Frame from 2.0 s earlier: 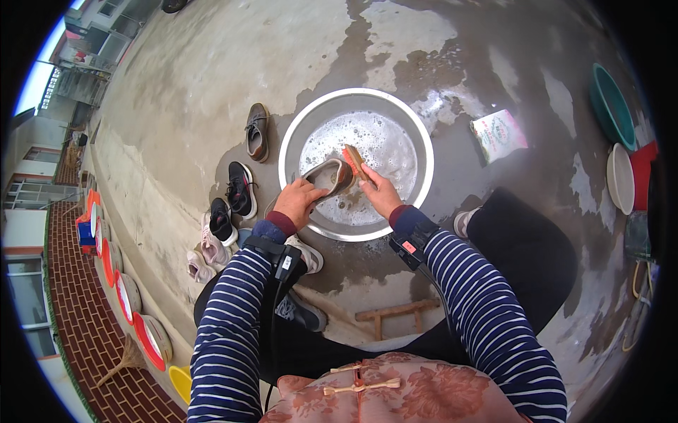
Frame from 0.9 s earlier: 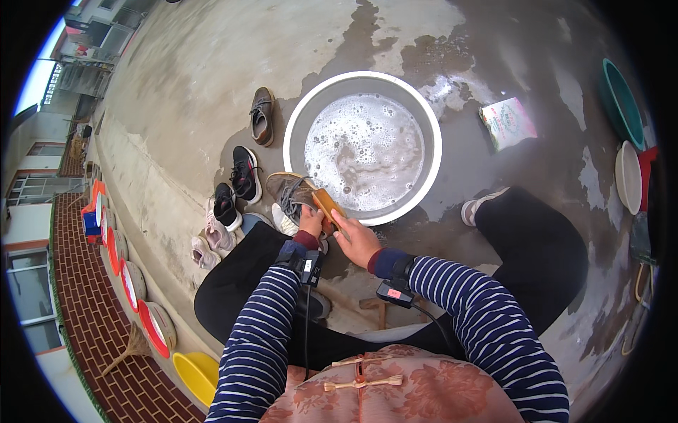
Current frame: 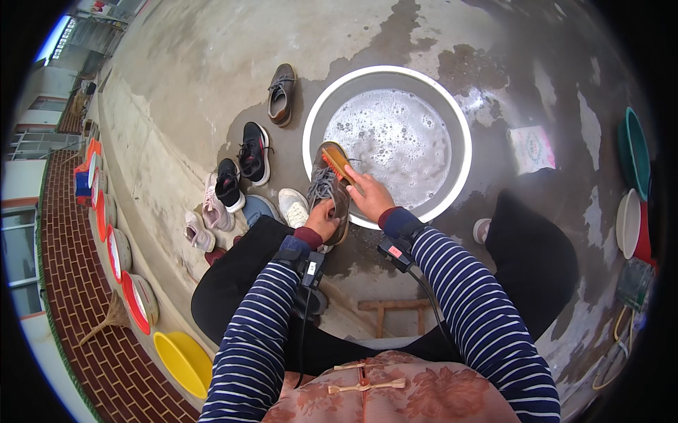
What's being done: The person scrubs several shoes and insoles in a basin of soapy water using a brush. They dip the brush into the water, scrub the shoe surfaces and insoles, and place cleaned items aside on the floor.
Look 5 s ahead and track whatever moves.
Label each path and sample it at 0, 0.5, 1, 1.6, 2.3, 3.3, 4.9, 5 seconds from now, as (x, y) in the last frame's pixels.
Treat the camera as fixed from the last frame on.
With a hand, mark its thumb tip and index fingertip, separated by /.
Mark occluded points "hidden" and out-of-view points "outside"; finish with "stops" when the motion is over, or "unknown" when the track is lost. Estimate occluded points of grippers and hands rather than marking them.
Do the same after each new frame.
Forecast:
brown lace-up shoe: (329, 190) (331, 186) (334, 186) (340, 191) (329, 185) (335, 188) (369, 213) (370, 214)
wooden brush with orange bristles: (338, 166) (375, 168) (339, 189) (402, 173) (360, 161) (349, 177) (388, 148) (388, 148)
left hand: (337, 222)/(341, 203) (347, 201)/(342, 190) (336, 207)/(331, 199) (319, 181)/(342, 187) (339, 195)/(332, 198) (345, 202)/(346, 197) (369, 185)/(375, 166) (370, 187)/(378, 168)
right hand: (353, 187)/(351, 165) (380, 194)/(383, 171) (349, 223)/(346, 196) (399, 182)/(405, 168) (371, 195)/(369, 170) (365, 199)/(364, 177) (391, 185)/(392, 156) (398, 179)/(400, 151)

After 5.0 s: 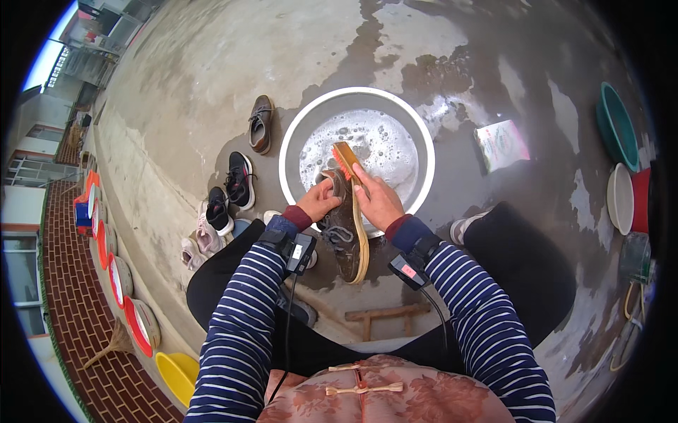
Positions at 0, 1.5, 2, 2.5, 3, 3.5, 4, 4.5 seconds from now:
brown lace-up shoe: (343, 226) (297, 206) (278, 177) (263, 165) (264, 169) (269, 176) (269, 176) hidden
wooden brush with orange bristles: (347, 162) (320, 166) (383, 123) (415, 162) (415, 176) (471, 130) (561, 152) (525, 145)
left hand: (339, 200)/(345, 182) (331, 217)/(327, 212) (258, 170)/(271, 168) (253, 168)/(251, 159) (279, 193)/(277, 188) (299, 201)/(292, 195) (316, 230)/(308, 229) (323, 247)/(326, 249)
right hand: (360, 189)/(360, 164) (330, 184)/(328, 167) (400, 151)/(405, 124) (421, 189)/(424, 189) (416, 202)/(422, 207) (460, 159)/(460, 163) (550, 170)/(553, 171) (518, 157)/(523, 162)

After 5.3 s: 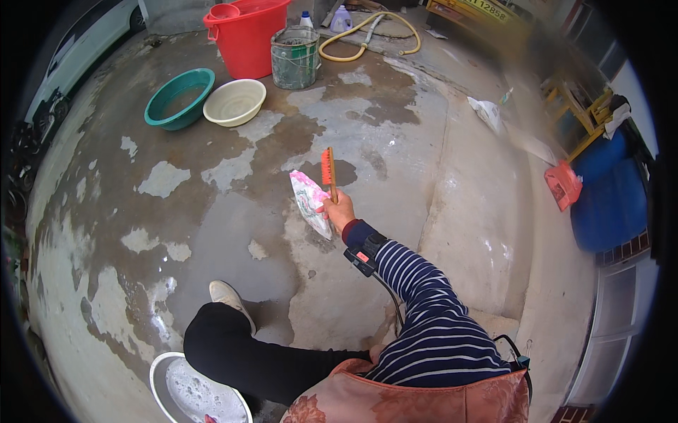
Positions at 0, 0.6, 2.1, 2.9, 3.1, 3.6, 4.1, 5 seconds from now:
wooden brush with orange bristles: (329, 171) (452, 221) (393, 181) (538, 236) (542, 215) (554, 144) (549, 124) (542, 103)
white and pink detergent bag: (310, 203) (428, 250) (352, 203) (507, 255) (517, 228) (529, 137) (535, 117) (529, 94)
left hand: outside/(207, 419) (88, 414)/(91, 408) (199, 290)/(204, 286) (174, 278)/(183, 283) (182, 199)/(191, 208) (223, 55)/(224, 66) outside/(293, 7) outside
right hand: (323, 197)/(324, 195) (435, 238)/(435, 238) (388, 206)/(389, 206) (531, 266)/(534, 262) (535, 243)/(538, 240) (546, 155)/(548, 154) (542, 127)/(543, 128) (533, 103)/(534, 104)

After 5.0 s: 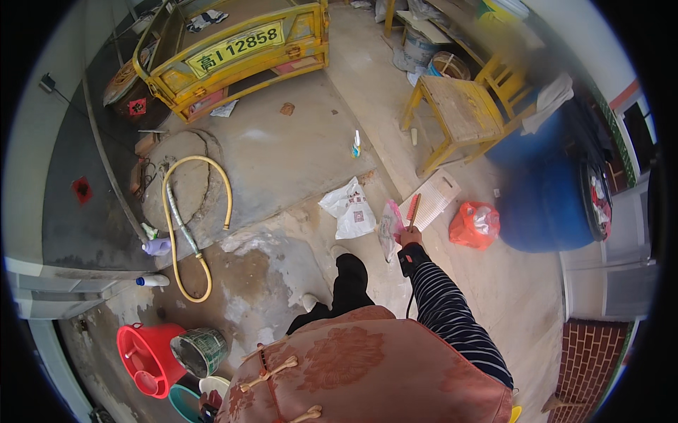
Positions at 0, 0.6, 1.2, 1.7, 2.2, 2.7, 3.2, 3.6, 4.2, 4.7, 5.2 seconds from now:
wooden brush with orange bristles: (413, 209) (417, 168) (358, 161) (304, 275) (257, 374) outside outside outside outside outside outside
white and pink detergent bag: (391, 229) (388, 181) hidden hidden hidden hidden hidden hidden hidden hidden hidden
left hand: (206, 386)/(212, 385) outside (394, 420)/(395, 413) (442, 401)/(441, 395) outside/(449, 420) (461, 416)/(458, 412) outside outside outside outside (446, 418)/(448, 416)
right hand: (401, 228)/(403, 229) (402, 192)/(411, 193) (349, 169)/(352, 175) (263, 254)/(271, 256) (246, 342)/(253, 342) outside/(241, 422) outside outside outside outside outside

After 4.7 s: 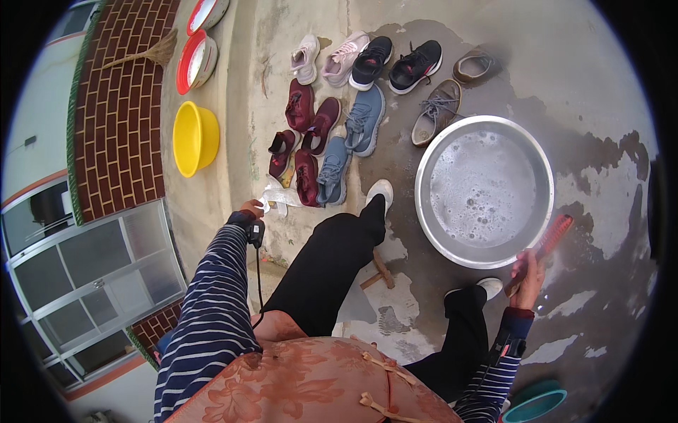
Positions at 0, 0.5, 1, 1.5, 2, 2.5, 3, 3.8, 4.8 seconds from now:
wooden brush with orange bristles: (553, 239) (545, 191) (472, 240) (479, 226) (478, 211) (448, 191) (432, 198) (413, 197) (415, 188)
white patterned insole: (284, 197) (284, 197) (276, 185) (256, 148) (440, 181) (426, 189) (419, 195) (425, 191) (432, 181)
left hand: (262, 211)/(261, 205) (283, 205)/(283, 193) (288, 196)/(289, 191) (251, 145)/(253, 128) (442, 176)/(447, 171) (430, 190)/(444, 176) (408, 193)/(419, 176) (418, 167)/(426, 173) (413, 164)/(426, 171)
right hand: (535, 252)/(529, 251) (525, 203)/(527, 198) (459, 250)/(461, 252) (465, 234)/(478, 231) (466, 222)/(479, 218) (440, 212)/(451, 202) (428, 214)/(437, 204) (401, 219)/(415, 207) (403, 210)/(416, 198)

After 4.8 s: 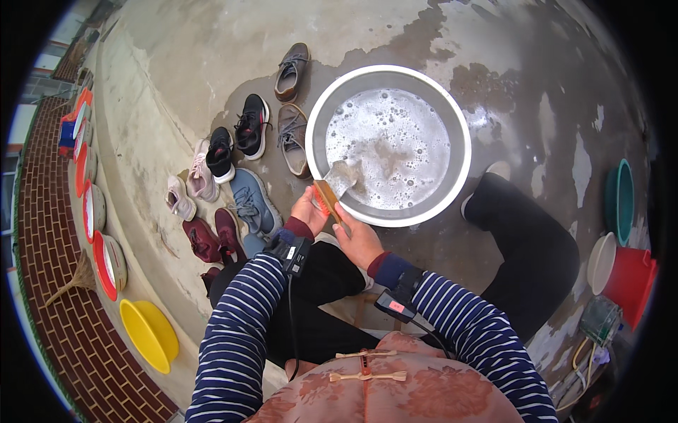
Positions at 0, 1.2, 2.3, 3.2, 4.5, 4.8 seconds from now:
wooden brush with orange bristles: (328, 199) (337, 187) (323, 212) (318, 218) (345, 194) (363, 180)
white patterned insole: (338, 182) (328, 207) (332, 192) (327, 187) (314, 207) (320, 199)
left hand: (312, 189)/(329, 184) (324, 220)/(326, 205) (314, 199)/(325, 195) (301, 194)/(322, 193) (296, 222)/(298, 209) (292, 218)/(298, 208)
right hand: (339, 226)/(340, 207) (342, 199)/(347, 185) (331, 237)/(332, 214) (327, 241)/(331, 215) (353, 207)/(355, 194) (366, 191)/(370, 182)

